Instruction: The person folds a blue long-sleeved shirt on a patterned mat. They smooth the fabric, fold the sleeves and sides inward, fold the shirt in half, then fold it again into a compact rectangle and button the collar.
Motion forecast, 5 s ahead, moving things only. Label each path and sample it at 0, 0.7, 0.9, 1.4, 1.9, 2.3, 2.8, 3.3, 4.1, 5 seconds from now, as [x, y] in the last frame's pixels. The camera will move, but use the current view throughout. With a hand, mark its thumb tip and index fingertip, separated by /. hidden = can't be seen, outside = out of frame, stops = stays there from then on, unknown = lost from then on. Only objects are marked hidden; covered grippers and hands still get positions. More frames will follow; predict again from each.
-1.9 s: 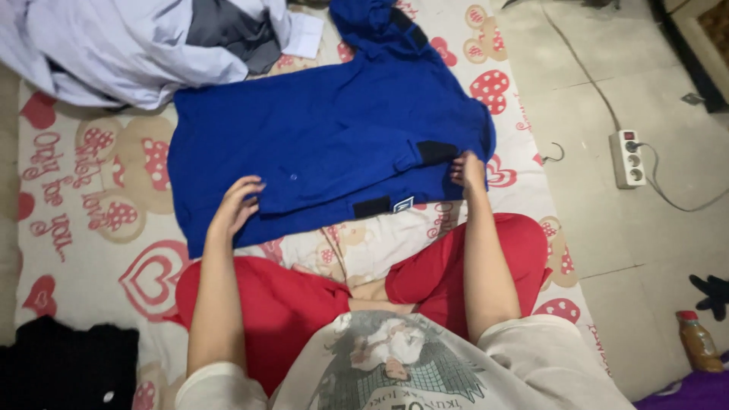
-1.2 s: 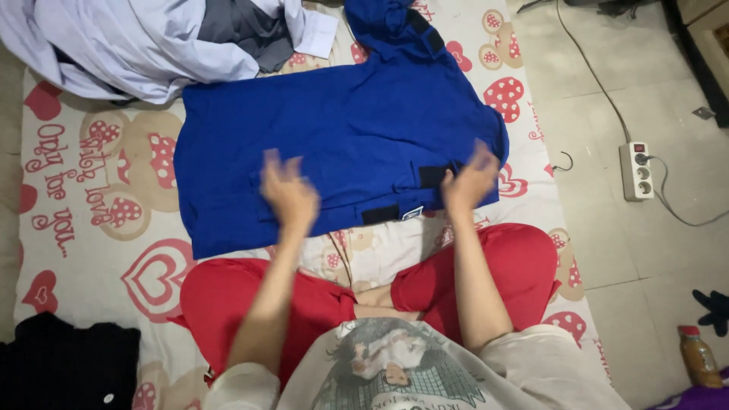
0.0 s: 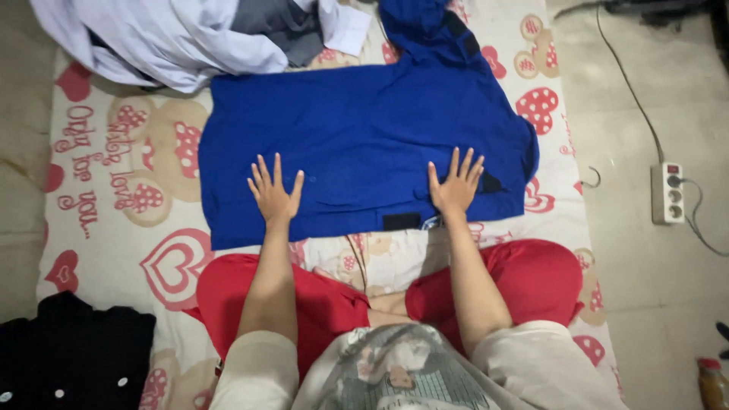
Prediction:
blue long-sleeved shirt: [364, 148] [368, 133] [368, 133] [378, 137] [376, 143] [386, 154] [415, 151] [418, 115] [382, 146] [383, 156]
left hand: [301, 173]/[277, 154] [238, 88]/[212, 84] [231, 86]/[216, 88] [243, 80]/[225, 71] [218, 129]/[219, 121] [290, 130]/[291, 117] [480, 31]/[450, 45] [419, 24]/[415, 9] [352, 127]/[314, 101] [288, 154]/[246, 134]
right hand: [430, 165]/[457, 149] [454, 73]/[473, 56] [457, 65]/[477, 49] [459, 57]/[496, 24] [496, 104]/[502, 97] [472, 119]/[494, 109] [482, 121]/[490, 122] [472, 152]/[488, 132] [430, 94]/[449, 82] [506, 152]/[513, 144]

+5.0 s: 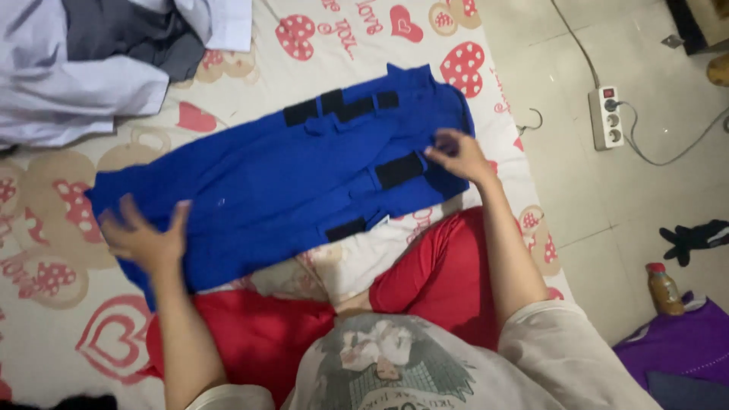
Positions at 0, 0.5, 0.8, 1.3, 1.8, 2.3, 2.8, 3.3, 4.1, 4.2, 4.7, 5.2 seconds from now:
blue long-sleeved shirt: [296, 182] [294, 185] [296, 186] [298, 179] [290, 177] [285, 174] [280, 177] [278, 179] [291, 186] [289, 182] [290, 184] [289, 164]
left hand: [188, 206]/[130, 197] [170, 249]/[149, 246] [151, 241]/[133, 241] [143, 236]/[129, 235] [151, 241]/[105, 234] [163, 225]/[127, 222] [153, 220]/[117, 219] [154, 223]/[115, 225] [364, 210]/[367, 187] [363, 209]/[366, 186] [366, 212]/[368, 188] [363, 115]/[366, 85]
right hand: [427, 146]/[434, 133] [405, 169]/[418, 152] [404, 156]/[418, 141] [407, 147]/[421, 137] [385, 152]/[395, 135] [348, 175]/[364, 148] [384, 160]/[396, 133] [384, 166]/[393, 137] [371, 203]/[370, 180] [369, 204]/[370, 181] [411, 145]/[440, 127] [360, 87]/[378, 58]

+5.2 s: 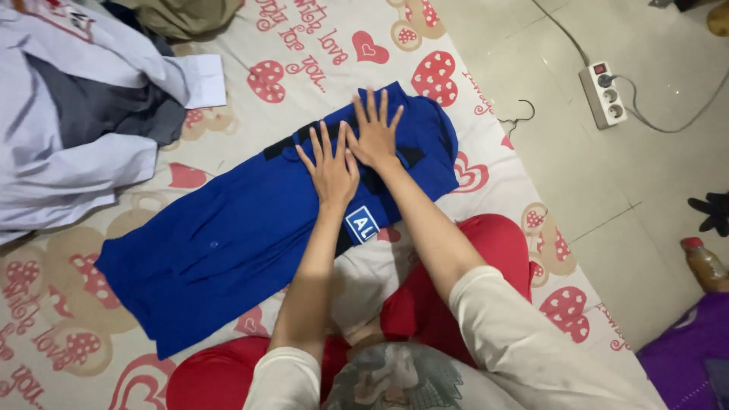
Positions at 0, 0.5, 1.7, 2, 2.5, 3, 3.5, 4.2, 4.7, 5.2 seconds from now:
blue long-sleeved shirt: [285, 211] [290, 209] [293, 215] [286, 217] [288, 216] [283, 224] [340, 184] [329, 196] stops
left hand: [349, 151]/[345, 123] [283, 179]/[257, 160] [125, 242]/[134, 221] [129, 258]/[132, 231] [100, 269]/[113, 276] [157, 300]/[143, 284] [335, 223]/[308, 195] [315, 162]/[303, 136] [299, 176]/[272, 154] [342, 197]/[314, 172]
right hand: [342, 123]/[355, 93] [346, 104]/[382, 88] [227, 233]/[219, 206] [223, 232]/[216, 206] [215, 237]/[209, 207] [220, 229]/[228, 200] [315, 178]/[327, 166] [299, 241]/[303, 208] [303, 243]/[302, 212] [419, 169]/[422, 168]

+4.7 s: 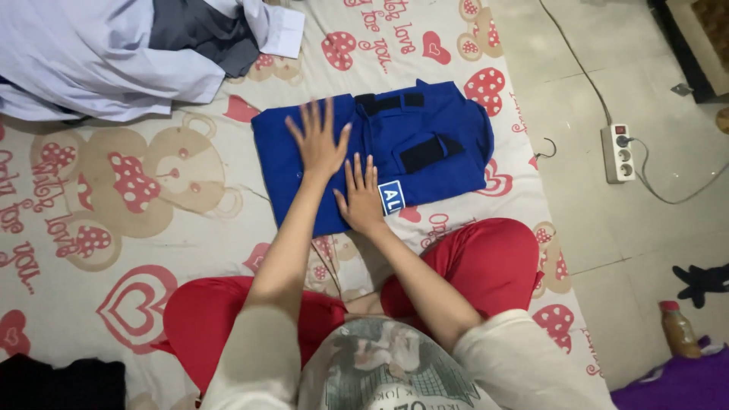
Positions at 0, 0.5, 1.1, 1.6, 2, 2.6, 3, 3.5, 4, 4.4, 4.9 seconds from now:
blue long-sleeved shirt: [370, 154] [365, 155] [355, 150] [382, 157] [377, 157] [318, 156] [316, 145] [312, 152] [328, 192] [324, 200] [327, 187]
left hand: [351, 128]/[333, 100] [385, 157]/[368, 125] [364, 148]/[359, 123] [382, 159]/[370, 132] [373, 137]/[353, 111] [361, 169]/[341, 149] [329, 188]/[325, 189] [314, 197]/[309, 201] [278, 197]/[264, 197] [289, 246]/[282, 246] [275, 211]/[278, 220]
right hand: [335, 192]/[344, 162] [459, 153]/[456, 159] [409, 179]/[408, 153] [495, 168]/[474, 143] [452, 135]/[452, 113] [295, 125]/[305, 87] [289, 106]/[297, 84] [309, 97]/[326, 93] [387, 180]/[393, 187] [382, 180]/[388, 194] [381, 171]/[388, 182]

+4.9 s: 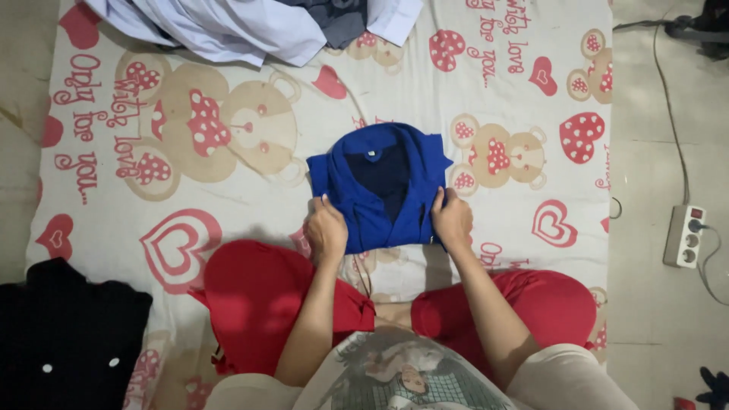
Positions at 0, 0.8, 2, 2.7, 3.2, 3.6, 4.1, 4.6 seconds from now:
left hand: [325, 197]/[324, 206] [321, 170]/[321, 163] [385, 219]/[383, 211] [384, 209]/[385, 207] [384, 208]/[383, 207] [379, 207]/[379, 210] [376, 201]/[374, 198] [376, 203]/[376, 203]
right hand: [441, 188]/[443, 200] [409, 191]/[415, 168] [390, 214]/[397, 214] [387, 218]/[391, 217] [381, 226]/[382, 222] [380, 233]/[379, 227] [386, 223]/[386, 221] [385, 211]/[387, 213]

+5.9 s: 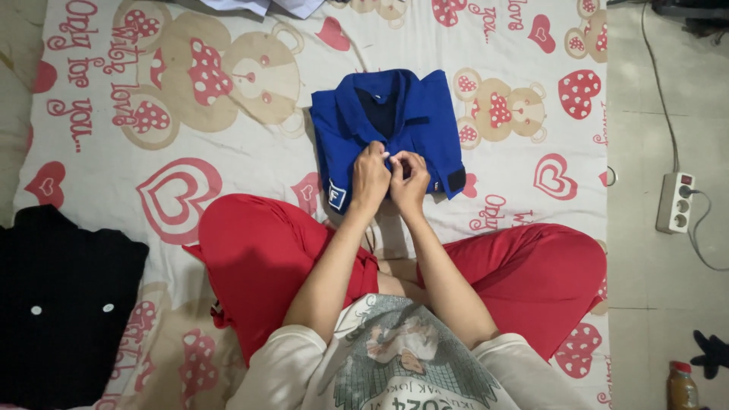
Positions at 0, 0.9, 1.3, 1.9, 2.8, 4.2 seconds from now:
blue long-sleeved shirt: [387, 137] [387, 133] [387, 134] [385, 135] [389, 130] [382, 118]
left hand: [385, 152]/[383, 153] [383, 155]/[376, 142] [387, 151]/[377, 144] [382, 156]/[373, 148] [321, 89]/[324, 77] [342, 101]/[324, 108]
right hand: [392, 157]/[393, 160] [390, 159]/[393, 156] [396, 153]/[397, 151] [392, 154]/[393, 157] [450, 71]/[445, 54] [442, 104]/[443, 97]

